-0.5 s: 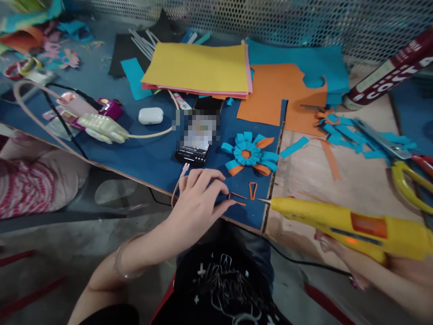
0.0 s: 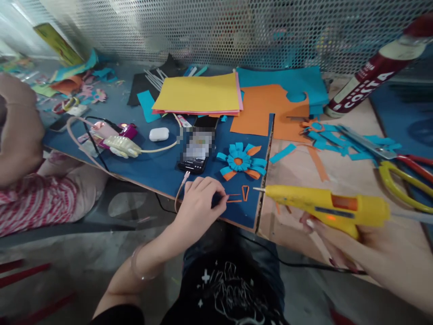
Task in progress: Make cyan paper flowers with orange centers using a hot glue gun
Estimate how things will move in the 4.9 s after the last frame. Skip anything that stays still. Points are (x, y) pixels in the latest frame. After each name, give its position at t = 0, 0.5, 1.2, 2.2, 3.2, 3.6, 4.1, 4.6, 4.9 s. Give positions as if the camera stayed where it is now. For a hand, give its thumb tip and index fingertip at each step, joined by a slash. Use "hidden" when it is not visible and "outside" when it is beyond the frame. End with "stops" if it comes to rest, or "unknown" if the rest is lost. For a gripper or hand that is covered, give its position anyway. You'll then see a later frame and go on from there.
yellow hot glue gun: hidden (329, 178) (312, 151) (324, 149) (340, 152) (348, 153) (348, 152) (348, 151) (333, 152)
folded orange paper strip: (233, 199) (234, 198) (257, 186) (273, 180) (278, 185) (280, 184) (279, 182) stops
left hand: (223, 195)/(224, 198) (225, 194)/(224, 195) (251, 188)/(252, 189) (265, 178)/(264, 180) (280, 182)/(262, 193) (281, 179)/(264, 193) (278, 175)/(266, 190) (278, 173)/(265, 189) (275, 173)/(263, 186)

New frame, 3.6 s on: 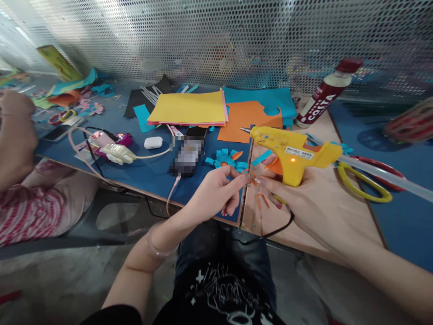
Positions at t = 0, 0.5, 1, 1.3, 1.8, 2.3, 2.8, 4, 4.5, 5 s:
yellow hot glue gun: (293, 152) (294, 151) (295, 151) (286, 152) (284, 154) (279, 157) (264, 162) hidden hidden (281, 166)
folded orange paper strip: (252, 179) (252, 177) (250, 176) (250, 177) (250, 176) (246, 181) (236, 177) (208, 185) (221, 190) (235, 195)
left hand: (251, 174)/(241, 187) (250, 172)/(243, 185) (250, 170)/(242, 184) (247, 170)/(240, 181) (247, 171)/(239, 181) (247, 175)/(240, 185) (234, 174)/(228, 185) (208, 184)/(203, 184) (228, 189)/(226, 193) (225, 192)/(228, 199)
right hand: (258, 175)/(263, 176) (258, 173)/(264, 178) (259, 172)/(264, 172) (256, 174)/(256, 170) (258, 174)/(258, 169) (251, 179)/(255, 175) (240, 183)/(241, 178) unknown

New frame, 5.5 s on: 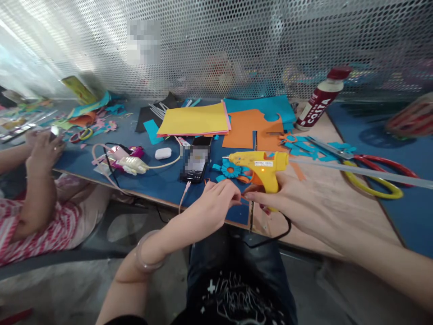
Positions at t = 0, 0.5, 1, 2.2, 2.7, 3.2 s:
yellow hot glue gun: (262, 165) (266, 161) (268, 159) hidden hidden (286, 186)
folded orange paper strip: (242, 196) (241, 188) (245, 187) (225, 170) stops
left hand: (235, 200)/(236, 206) (241, 193)/(235, 179) (246, 189)/(242, 193) (226, 169)/(221, 180) (228, 170)/(225, 181) (228, 170)/(225, 181)
right hand: (248, 193)/(252, 194) (246, 187)/(248, 185) (246, 183)/(249, 178) unknown

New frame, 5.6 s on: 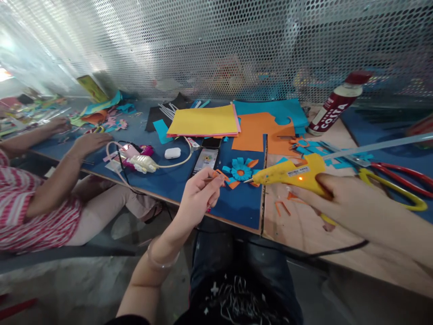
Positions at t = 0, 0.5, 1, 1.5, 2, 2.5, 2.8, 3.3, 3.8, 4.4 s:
yellow hot glue gun: hidden (248, 155) (152, 126) (157, 134) stops
folded orange paper strip: (224, 178) (203, 188) (182, 177) (202, 179) (227, 186) (229, 183) stops
orange paper loop: hidden (215, 185) (215, 185) (215, 185) (233, 190) (234, 187) stops
left hand: (224, 175)/(219, 186) (202, 189)/(203, 200) (180, 177)/(182, 188) (206, 181)/(202, 193) (232, 189)/(226, 197) (231, 183)/(228, 194) stops

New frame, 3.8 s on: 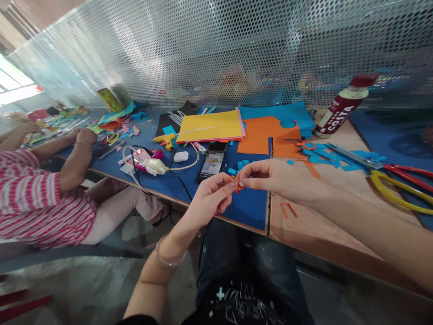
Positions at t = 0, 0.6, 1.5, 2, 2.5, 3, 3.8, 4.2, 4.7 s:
folded orange paper strip: (235, 181) (236, 182) (248, 186) (249, 186) (250, 187) (250, 187) (247, 188) (250, 187) (252, 189)
orange paper loop: (239, 187) (240, 186) (254, 191) (254, 192) (254, 192) (254, 191) (249, 195) (252, 193) (254, 196)
left hand: (238, 182)/(236, 191) (238, 182)/(235, 191) (249, 187)/(249, 194) (250, 188)/(250, 194) (250, 187)/(250, 194) (250, 187)/(251, 194) (249, 188)/(245, 197) (251, 186)/(249, 195) (252, 188)/(252, 196)
right hand: (240, 183)/(240, 186) (241, 182)/(241, 183) (259, 193)/(263, 191) (258, 193)/(262, 191) (259, 194)/(261, 192) (259, 194)/(262, 192) (277, 174)/(273, 174) (288, 190)/(281, 188) (255, 206)/(253, 200)

